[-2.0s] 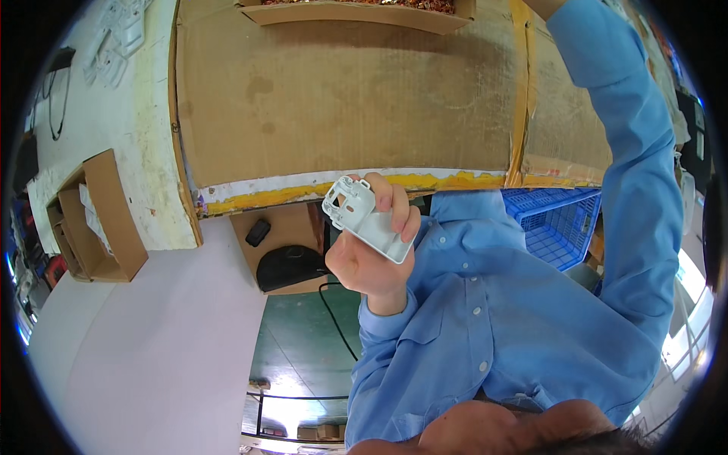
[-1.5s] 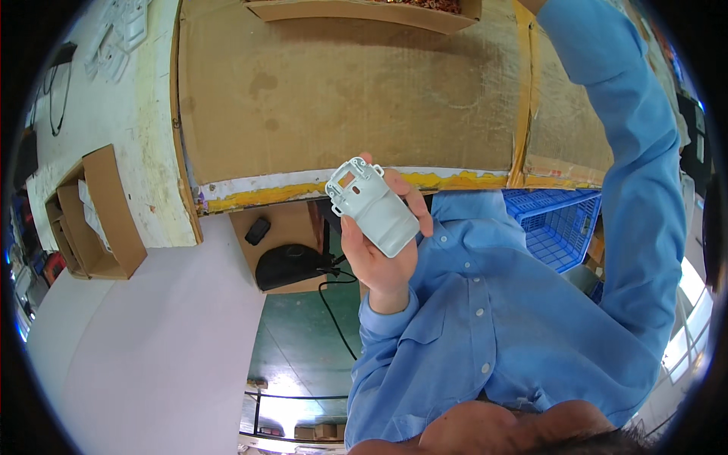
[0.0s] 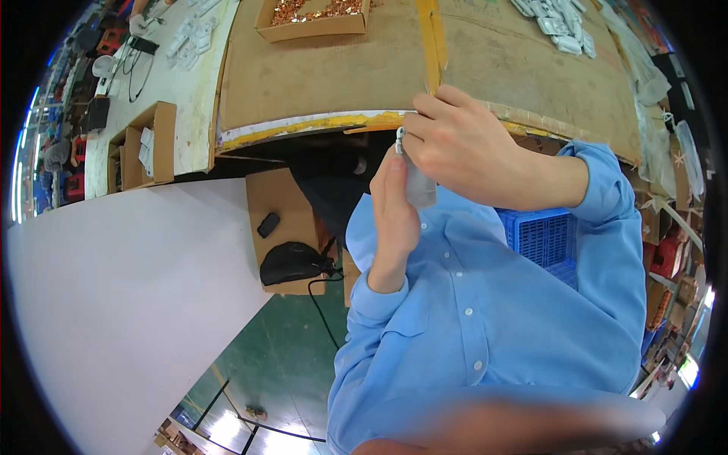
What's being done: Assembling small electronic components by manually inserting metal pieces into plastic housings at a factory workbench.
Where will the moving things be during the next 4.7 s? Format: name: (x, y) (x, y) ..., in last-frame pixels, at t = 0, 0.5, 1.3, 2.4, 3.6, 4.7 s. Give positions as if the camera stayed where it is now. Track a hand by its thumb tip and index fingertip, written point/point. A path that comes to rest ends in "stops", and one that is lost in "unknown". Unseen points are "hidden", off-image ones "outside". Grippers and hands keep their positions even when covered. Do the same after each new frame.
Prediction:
white plastic housing: (416, 173) (417, 173) (420, 166) (419, 162) (410, 118) (211, 73)
left hand: (392, 155)/(420, 138) (394, 154)/(427, 153) (415, 152)/(431, 150) (415, 156)/(420, 147) (402, 117)/(416, 115) (204, 75)/(210, 85)
right hand: (432, 153)/(431, 146) (432, 149)/(433, 142) (427, 143)/(433, 137) (426, 144)/(439, 130) (423, 104)/(427, 90) (553, 34)/(564, 31)

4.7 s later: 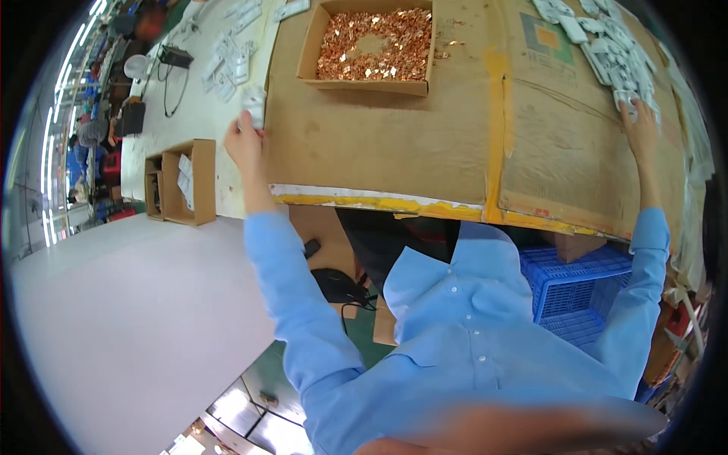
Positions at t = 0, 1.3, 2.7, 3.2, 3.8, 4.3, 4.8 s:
white plastic housing: (628, 105) (435, 176) (432, 149) (484, 229) (486, 240) stops
left hand: (246, 110)/(253, 120) (388, 182)/(386, 166) (440, 165)/(420, 134) (483, 227)/(483, 202) (481, 245)/(485, 221) (481, 241)/(482, 232) (480, 242)/(480, 236)
right hand: (623, 102)/(634, 98) (376, 129)/(378, 121) (462, 105)/(469, 93) (497, 234)/(500, 230) (502, 233)/(512, 221) (496, 248)/(502, 236) (492, 241)/(500, 233)

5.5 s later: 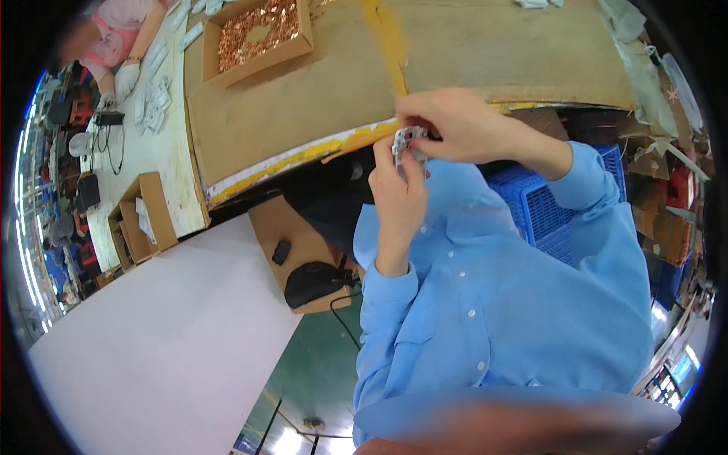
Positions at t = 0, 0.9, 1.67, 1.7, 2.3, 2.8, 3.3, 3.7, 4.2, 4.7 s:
white plastic housing: (411, 148) (404, 147) (341, 135) (312, 138) (153, 124) hidden hidden hidden hidden hidden
white plastic housing: hidden hidden hidden hidden (530, 0) (373, 62) (324, 177) (325, 174) (320, 171) (362, 146)
left hand: (410, 146)/(407, 141) (407, 145)/(402, 140) (336, 140)/(326, 132) (310, 140)/(300, 134) (155, 133)/(138, 149) (345, 117)/(317, 97) (327, 172)/(328, 165) (328, 171)/(329, 161) (325, 169)/(316, 155) (377, 157)/(350, 121)
right hand: (418, 141)/(418, 125) (412, 139)/(413, 124) (443, 81)/(442, 61) (451, 66)/(449, 46) outside (387, 44)/(374, 36) (263, 16)/(270, 11) (277, 10)/(280, 2) (264, 21)/(270, 11) (362, 138)/(364, 132)

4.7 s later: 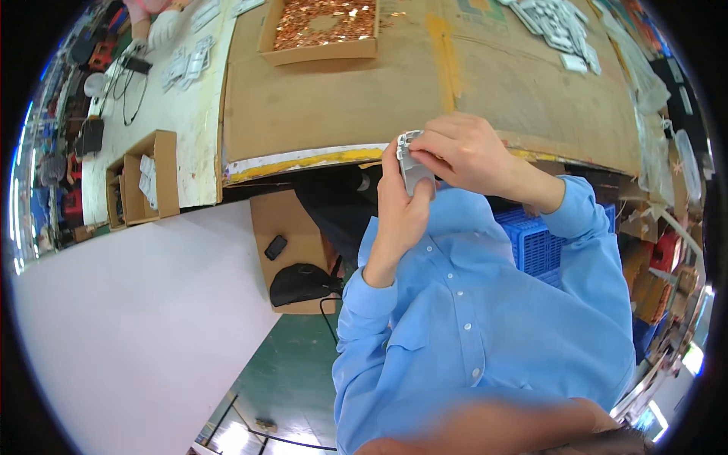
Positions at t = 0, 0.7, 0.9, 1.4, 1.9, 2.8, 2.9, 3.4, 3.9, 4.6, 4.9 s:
white plastic housing: (415, 163) (459, 180) (462, 184) (457, 182) (454, 185) (450, 181) (446, 183) (441, 176) (435, 182) (429, 159) (281, 114)
left hand: (424, 177)/(406, 136) (451, 188)/(445, 153) (446, 183)/(446, 158) (444, 175)/(447, 161) (442, 175)/(447, 167) (436, 178)/(440, 168) (433, 179)/(435, 169) (434, 176)/(437, 162) (431, 177)/(433, 167) (416, 165)/(406, 152) (284, 118)/(277, 120)
right hand: (420, 156)/(424, 151) (456, 170)/(464, 150) (456, 173)/(463, 154) (457, 170)/(459, 155) (451, 170)/(453, 160) (447, 175)/(447, 160) (443, 175)/(442, 159) (445, 169)/(444, 155) (439, 175)/(437, 160) (426, 154)/(427, 140) (510, 40)/(512, 29)

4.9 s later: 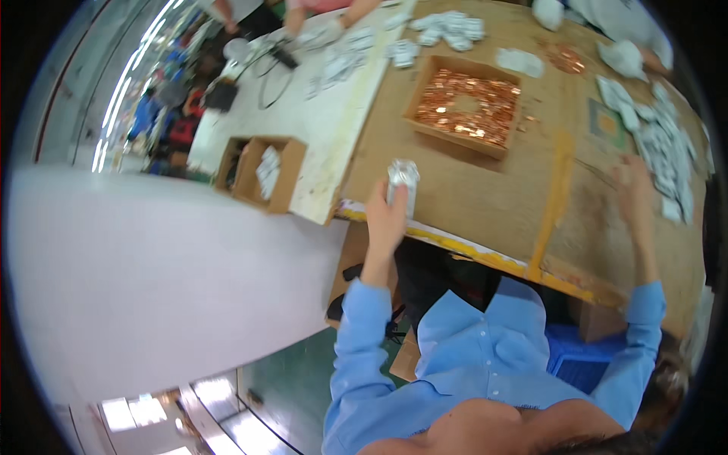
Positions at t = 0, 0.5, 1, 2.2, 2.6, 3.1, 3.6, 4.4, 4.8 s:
white plastic housing: (402, 188) (316, 105) (316, 105) (316, 105) (316, 105) (316, 105) (316, 105) hidden hidden
white plastic housing: hidden (640, 143) (480, 235) (411, 268) (419, 279) (416, 273) (418, 269) (475, 283) (487, 298)
left hand: (403, 186)/(396, 182) (331, 118)/(307, 122) (450, 232)/(457, 215) (404, 262)/(395, 260) (415, 267)/(408, 257) (412, 261)/(415, 253) (420, 258)/(419, 252) (478, 283)/(484, 268) (485, 297)/(490, 278)
right hand: (618, 169)/(623, 157) (645, 153)/(649, 147) (507, 246)/(509, 240) (471, 97)/(476, 95) (471, 99)/(474, 96) (473, 100)/(473, 97) (462, 105)/(467, 100) (492, 294)/(494, 290) (499, 300)/(497, 294)

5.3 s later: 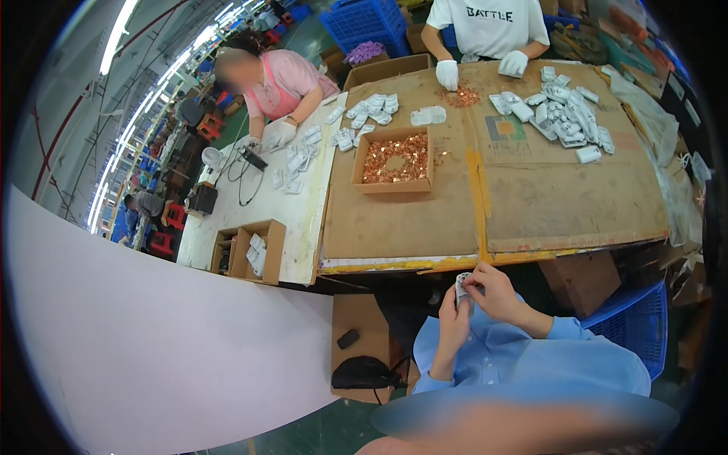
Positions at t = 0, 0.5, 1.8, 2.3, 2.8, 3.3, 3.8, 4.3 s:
white plastic housing: (464, 291) (461, 290) (465, 292) (465, 294) (464, 292) (460, 292) (452, 286) (359, 245)
left hand: (465, 297)/(464, 282) (466, 292)/(466, 278) (465, 296)/(470, 294) (465, 297)/(470, 293) (466, 297)/(469, 292) (465, 300)/(467, 293) (466, 299)/(461, 287) (350, 257)/(350, 257)
right hand: (470, 289)/(468, 286) (467, 285)/(472, 276) (470, 292)/(476, 286) (471, 294)/(479, 287) (472, 293)/(478, 285) (469, 294)/(475, 285) (466, 284)/(470, 277) (487, 227)/(492, 216)

